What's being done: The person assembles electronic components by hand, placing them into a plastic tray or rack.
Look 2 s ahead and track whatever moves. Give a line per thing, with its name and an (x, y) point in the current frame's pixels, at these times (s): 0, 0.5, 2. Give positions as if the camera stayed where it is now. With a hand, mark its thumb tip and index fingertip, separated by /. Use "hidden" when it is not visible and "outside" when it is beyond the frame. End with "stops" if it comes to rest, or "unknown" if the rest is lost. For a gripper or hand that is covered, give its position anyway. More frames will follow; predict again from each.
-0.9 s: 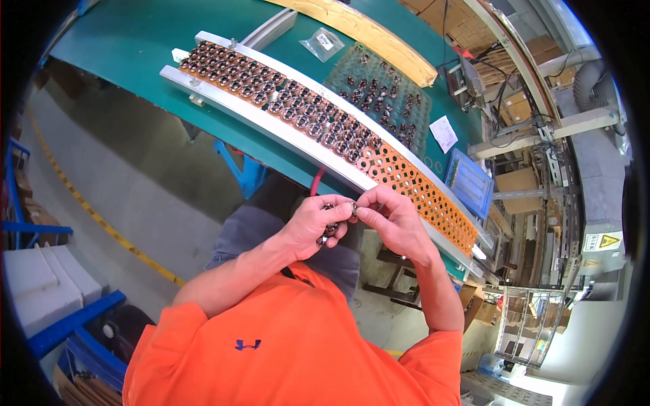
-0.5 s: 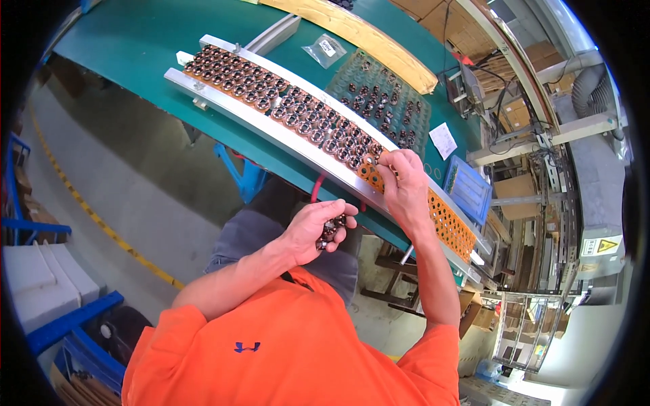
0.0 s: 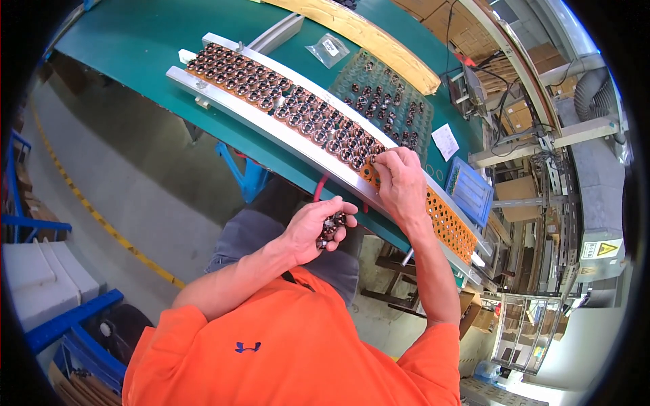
left hand: (336, 197)/(353, 211) (335, 197)/(352, 211) (350, 206)/(360, 218)
right hand: (380, 164)/(381, 161) (380, 165)/(380, 162) (366, 225)/(364, 218)

